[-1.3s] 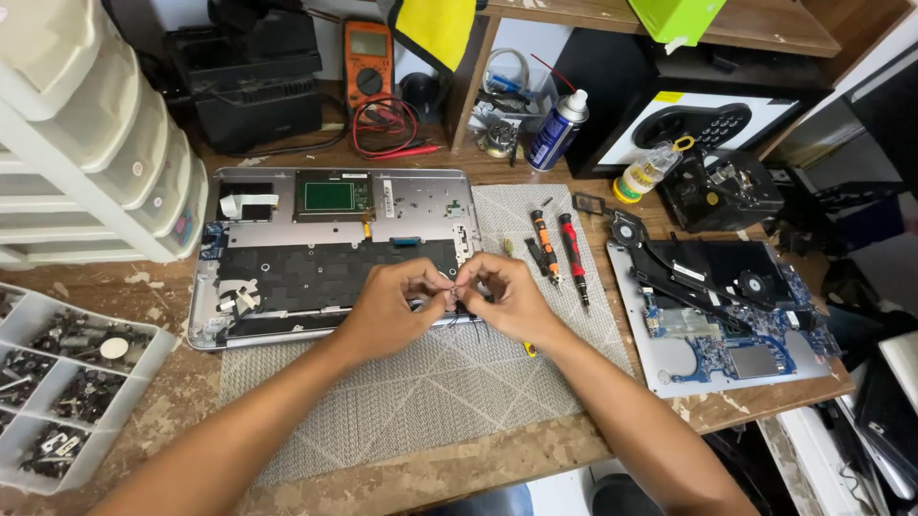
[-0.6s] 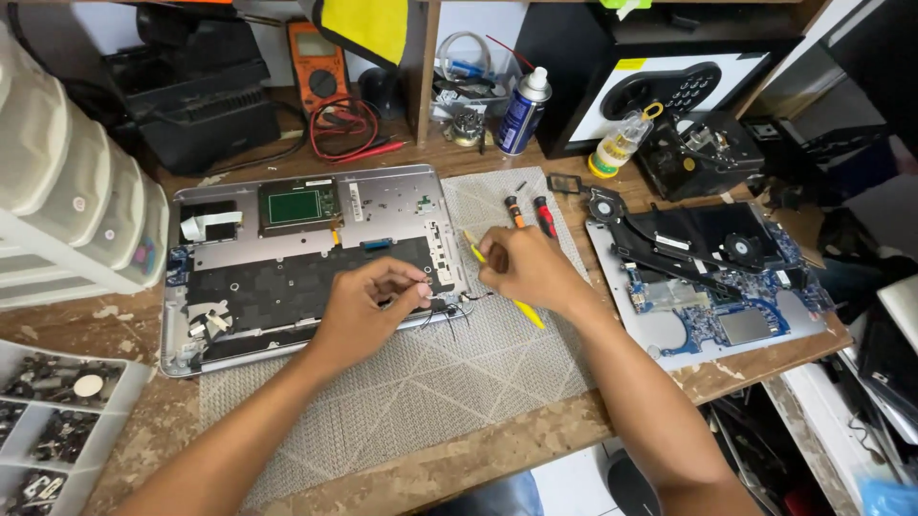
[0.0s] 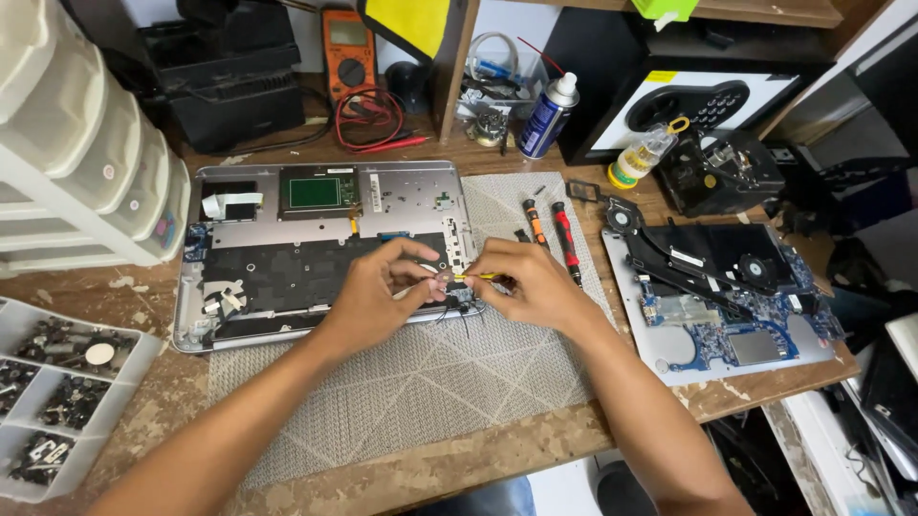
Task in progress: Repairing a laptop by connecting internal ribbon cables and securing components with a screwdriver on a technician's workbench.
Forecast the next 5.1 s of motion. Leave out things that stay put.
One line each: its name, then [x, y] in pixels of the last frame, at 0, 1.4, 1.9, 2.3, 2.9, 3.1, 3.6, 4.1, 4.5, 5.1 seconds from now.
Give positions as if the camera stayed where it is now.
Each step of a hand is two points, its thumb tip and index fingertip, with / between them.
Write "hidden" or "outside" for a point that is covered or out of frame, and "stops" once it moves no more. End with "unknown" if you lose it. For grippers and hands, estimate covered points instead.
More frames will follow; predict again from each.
yellow-handled small brush: [476, 277] [479, 270] [486, 267] [485, 268] [491, 261] [491, 250] [457, 266] [452, 267] [447, 265] [444, 270]
left hand: [432, 291]/[439, 259] [443, 287]/[442, 274] [441, 296]/[448, 282] [447, 307]/[443, 265] [432, 298]/[449, 259] [430, 298]/[442, 256] [435, 297]/[439, 251] [436, 298]/[440, 257] [432, 296]/[440, 255] [430, 294]/[442, 253]
right hand: [467, 282]/[468, 284] [457, 279]/[454, 261] [448, 282]/[447, 261] [451, 284]/[449, 255] [465, 270]/[464, 244] [495, 253]/[488, 247] [466, 272]/[462, 276] [465, 275]/[461, 283] [466, 269]/[461, 278] [458, 276]/[450, 283]

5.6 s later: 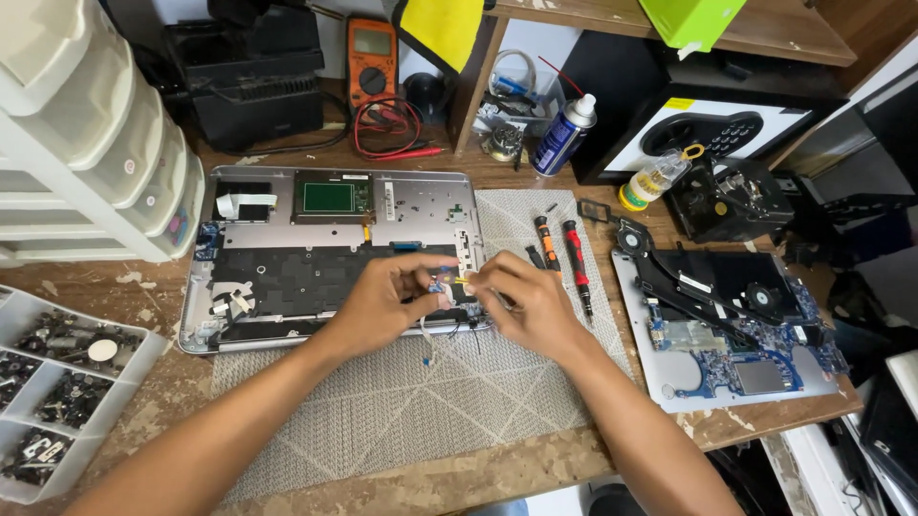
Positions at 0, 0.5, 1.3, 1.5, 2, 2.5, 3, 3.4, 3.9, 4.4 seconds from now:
yellow-handled small brush: [462, 281] [446, 295] [464, 298] [467, 300] [467, 299] [451, 303] [467, 298] [462, 305] [455, 300] [461, 295]
left hand: [437, 305]/[451, 261] [442, 309]/[454, 269] [429, 289]/[451, 264] [434, 288]/[451, 267] stops
right hand: [477, 288]/[471, 295] [462, 302]/[457, 310] [478, 302]/[476, 310] [482, 302]/[480, 311] [482, 303]/[479, 312] [467, 308]/[464, 318] [483, 300]/[481, 307] [479, 306]/[478, 316] [468, 306]/[466, 313] [477, 298]/[473, 307]

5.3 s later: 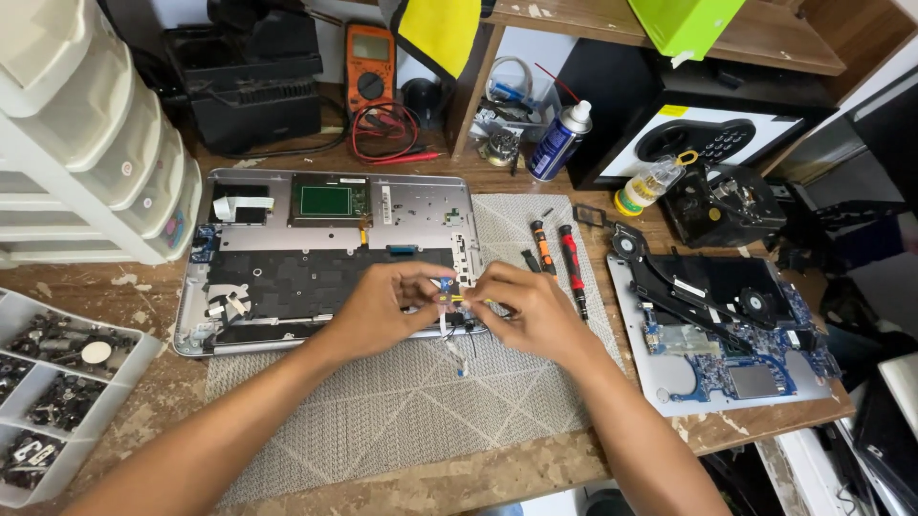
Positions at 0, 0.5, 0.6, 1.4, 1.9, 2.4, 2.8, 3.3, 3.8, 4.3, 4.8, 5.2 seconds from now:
left hand: [441, 314]/[454, 273] [436, 291]/[452, 274] [436, 291]/[452, 274] [437, 293]/[450, 279] [433, 289]/[447, 272] [435, 286]/[446, 270] [446, 317]/[455, 282] [442, 316]/[455, 280] [445, 312]/[454, 276] [448, 319]/[455, 280] [448, 319]/[455, 274] [438, 293]/[450, 279]

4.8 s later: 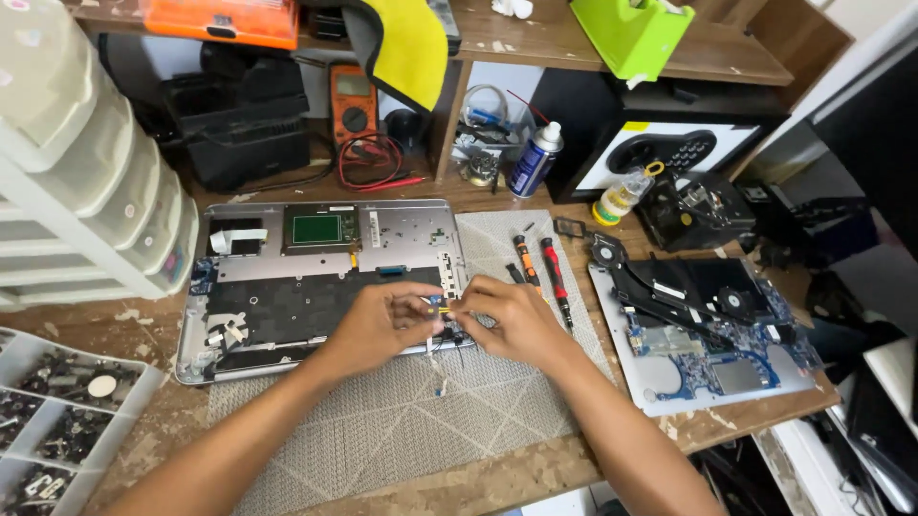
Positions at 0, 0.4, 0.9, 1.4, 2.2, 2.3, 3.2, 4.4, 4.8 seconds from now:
yellow-handled small brush: [445, 308] [435, 322] stops
left hand: [438, 333]/[442, 290] [427, 310]/[438, 295] [426, 311]/[432, 297] [428, 310]/[434, 296] [425, 309]/[438, 302] [425, 309]/[437, 302] [427, 303]/[434, 294] stops
right hand: [454, 314]/[458, 322] [447, 323]/[454, 331] [454, 325]/[458, 333] [446, 328]/[447, 338] [442, 325]/[443, 331] [448, 327]/[447, 333] [457, 327]/[461, 336] [443, 332]/[448, 338] [444, 329]/[448, 334]

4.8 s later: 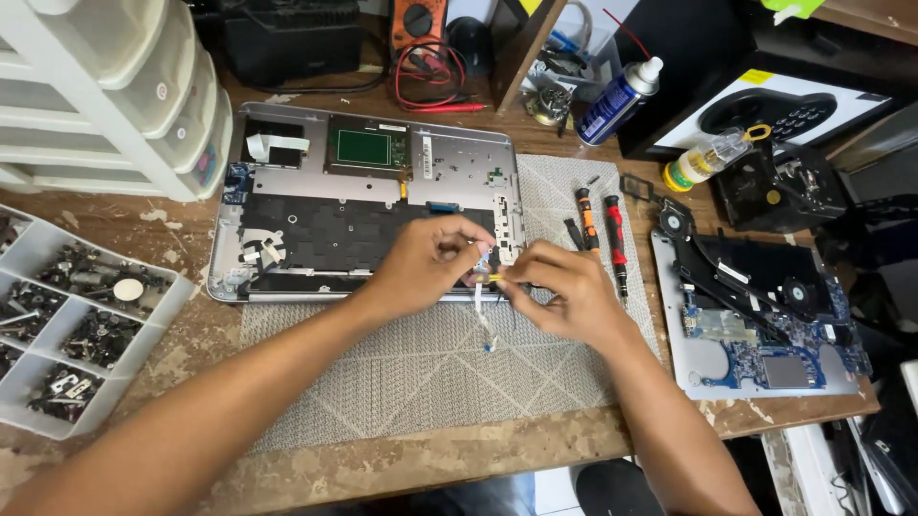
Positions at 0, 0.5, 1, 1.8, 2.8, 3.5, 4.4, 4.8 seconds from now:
yellow-handled small brush: [496, 277] [498, 268] [511, 264] [529, 251] [545, 238] [535, 234] [530, 236] [554, 228]
left hand: [483, 249]/[494, 243] [483, 246]/[491, 239] [481, 251]/[493, 234] [485, 258]/[505, 234] [479, 274]/[496, 238] [485, 284]/[504, 228] [484, 263]/[502, 234] [483, 251]/[495, 242]
right hand: [502, 283]/[504, 288] [506, 278]/[510, 282] [507, 278]/[507, 277] [507, 271]/[504, 272] [526, 261]/[526, 271] [520, 256]/[523, 262] [516, 267]/[517, 275] [528, 261]/[528, 271]

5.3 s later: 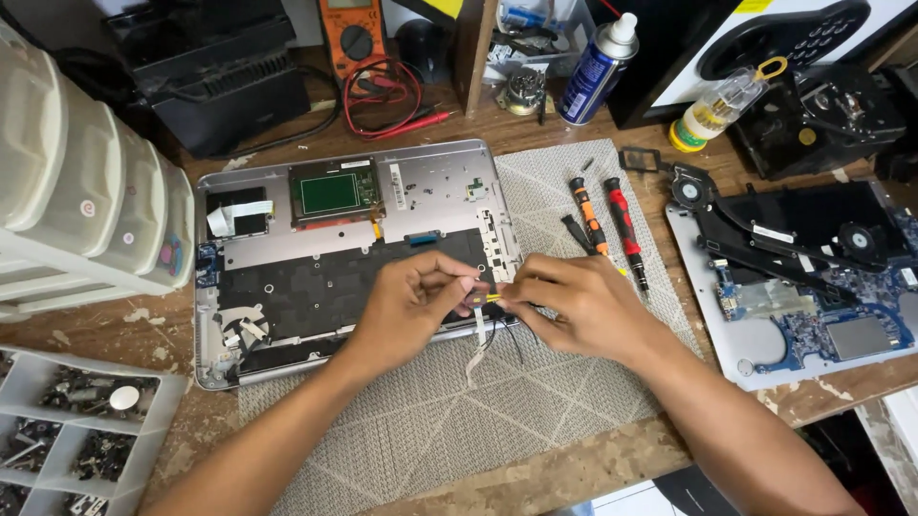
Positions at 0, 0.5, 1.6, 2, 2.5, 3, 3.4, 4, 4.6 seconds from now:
yellow-handled small brush: [493, 297] [488, 303] [570, 286] [528, 248] stops
left hand: [467, 283]/[477, 275] [469, 283]/[479, 275] [468, 291]/[475, 264] [475, 294]/[475, 267] [476, 294]/[485, 263] [473, 302]/[485, 266] [473, 292]/[483, 281] [474, 297]/[480, 290] [478, 304]/[484, 289]
right hand: [509, 302]/[510, 311] [505, 308]/[507, 314] [554, 248]/[573, 246] [496, 304]/[485, 303] [499, 303]/[488, 306] [501, 301]/[492, 307] [502, 306]/[492, 310] [498, 312]/[488, 316] [498, 292]/[483, 279]

